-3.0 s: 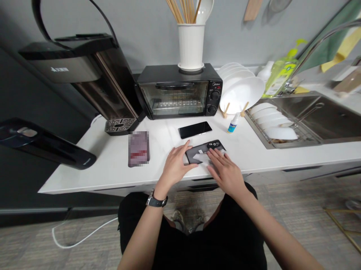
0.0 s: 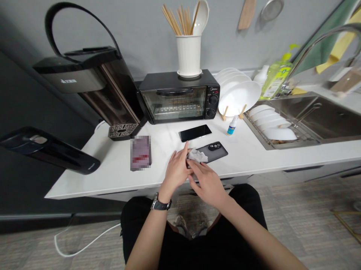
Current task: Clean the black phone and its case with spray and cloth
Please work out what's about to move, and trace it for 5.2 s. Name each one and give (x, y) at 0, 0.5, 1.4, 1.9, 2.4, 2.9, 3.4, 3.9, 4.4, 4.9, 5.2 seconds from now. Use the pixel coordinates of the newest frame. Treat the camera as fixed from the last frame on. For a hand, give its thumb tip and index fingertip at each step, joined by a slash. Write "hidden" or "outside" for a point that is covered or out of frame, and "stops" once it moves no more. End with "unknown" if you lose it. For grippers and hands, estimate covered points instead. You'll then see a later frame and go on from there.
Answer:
light gray cleaning cloth: (197, 157) (219, 153) (197, 152) (215, 151) (204, 143) (198, 155) (217, 146) (194, 161) (221, 144) (197, 153) (208, 155)
left hand: (192, 165)/(189, 141) (198, 167)/(190, 141) (186, 164)/(185, 140) (198, 166)/(189, 140) (191, 163)/(189, 140) (193, 166)/(186, 140) (199, 167)/(190, 140) (189, 167)/(188, 142) (199, 166)/(192, 141) (193, 166)/(189, 142) (199, 167)/(191, 142)
right hand: (191, 176)/(187, 162) (214, 165)/(218, 149) (186, 164)/(188, 150) (207, 166)/(207, 152) (190, 157)/(198, 144) (192, 174)/(191, 159) (211, 156)/(216, 149) (189, 177)/(188, 164) (213, 161)/(222, 145) (186, 176)/(189, 158) (209, 175)/(208, 158)

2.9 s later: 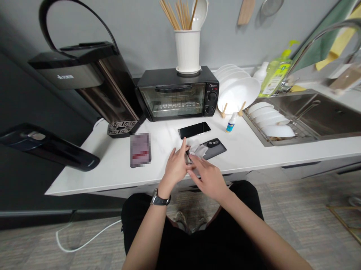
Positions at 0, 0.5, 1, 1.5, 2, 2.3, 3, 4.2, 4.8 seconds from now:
light gray cleaning cloth: (197, 151) (216, 143) (192, 158) (220, 141) (196, 149) (206, 152) (195, 152) (207, 157) (198, 155)
right hand: (190, 171)/(189, 155) (210, 153)/(215, 146) (187, 174)/(187, 161) (212, 158)/(221, 142) (185, 173)/(188, 155) (207, 171)/(207, 155) (182, 174)/(187, 155) (208, 169)/(206, 154) (194, 170)/(194, 153)

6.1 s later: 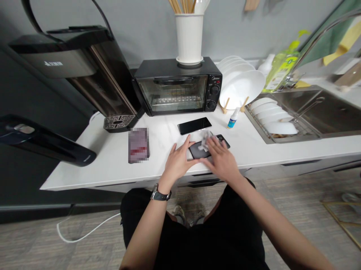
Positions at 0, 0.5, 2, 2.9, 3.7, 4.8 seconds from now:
dark translucent phone case: (208, 147) (210, 146) (205, 146) (206, 149) (207, 148) (198, 126)
black smartphone: (195, 125) (195, 125) (195, 125) (195, 125) (195, 125) (199, 148)
light gray cleaning cloth: (206, 142) (194, 151) (213, 142) (207, 145) (209, 158) (220, 143)
left hand: (199, 160)/(191, 134) (198, 162)/(191, 135) (197, 159)/(196, 139) (200, 162)/(196, 137) (196, 139)/(192, 136) (195, 150)/(197, 151)
right hand: (201, 160)/(205, 142) (195, 170)/(197, 150) (213, 162)/(213, 145) (206, 163)/(204, 152) (223, 159)/(210, 150) (219, 140)/(212, 137)

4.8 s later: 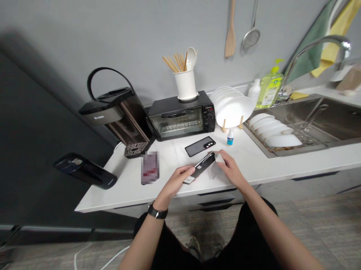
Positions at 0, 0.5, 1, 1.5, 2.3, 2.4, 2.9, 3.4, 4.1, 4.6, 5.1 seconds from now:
black smartphone: (199, 167) (208, 167) (209, 169) (212, 169) (209, 169) (209, 168) (213, 166) (208, 169) (214, 165) (210, 169) (211, 169)
light gray cleaning cloth: (218, 161) (224, 162) (223, 155) (207, 173) (220, 170) (225, 160) (202, 170) (215, 160) (207, 163) (225, 159) (216, 169)
left hand: (195, 169)/(199, 170) (206, 181)/(202, 161) (206, 183)/(200, 161) (203, 182)/(197, 158) (206, 183)/(198, 159) (206, 183)/(199, 160) (198, 181)/(198, 161) (203, 181)/(199, 161) (200, 181)/(198, 162) (205, 183)/(198, 162) (203, 183)/(198, 163)
right hand: (216, 158)/(210, 156) (222, 160)/(225, 163) (226, 160)/(221, 150) (208, 189)/(204, 173) (216, 180)/(214, 166) (219, 172)/(219, 159) (196, 189)/(193, 175) (207, 172)/(207, 160) (200, 178)/(201, 162) (216, 170)/(221, 154) (212, 184)/(208, 170)

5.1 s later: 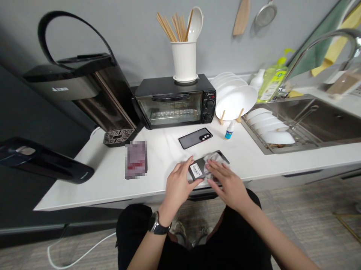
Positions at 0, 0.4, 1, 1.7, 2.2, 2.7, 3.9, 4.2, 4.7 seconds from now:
light gray cleaning cloth: (213, 165) (197, 163) (198, 163) (201, 167) (209, 160) (204, 159) (198, 171) (204, 173) (212, 157)
right hand: (208, 180)/(204, 165) (189, 183)/(191, 164) (190, 185)/(192, 165) (198, 185)/(196, 167) (202, 174)/(199, 160) (204, 173)/(198, 159) (205, 181)/(200, 164) (211, 182)/(207, 164) (210, 171)/(212, 152)

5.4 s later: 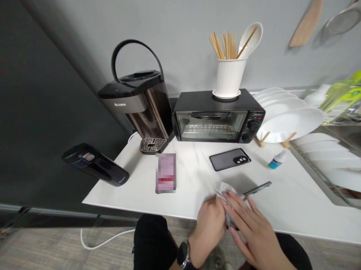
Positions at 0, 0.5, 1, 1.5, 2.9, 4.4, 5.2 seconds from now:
black smartphone: (247, 194) (249, 192) (247, 194) (245, 194) (251, 187) (252, 171) (253, 172)
light gray cleaning cloth: (228, 197) (240, 203) (265, 183) (231, 195) (231, 198) (252, 175) (252, 178)
left hand: (222, 209)/(228, 204) (225, 207)/(230, 202) (223, 203)/(229, 199) (220, 204)/(228, 199) (225, 201)/(228, 195) (230, 191)/(234, 195) (229, 191)/(233, 195)
right hand: (238, 219)/(230, 197) (239, 213)/(235, 190) (254, 204)/(247, 184) (244, 213)/(230, 192) (241, 207)/(236, 184) (238, 194)/(230, 185) (232, 194)/(229, 190)

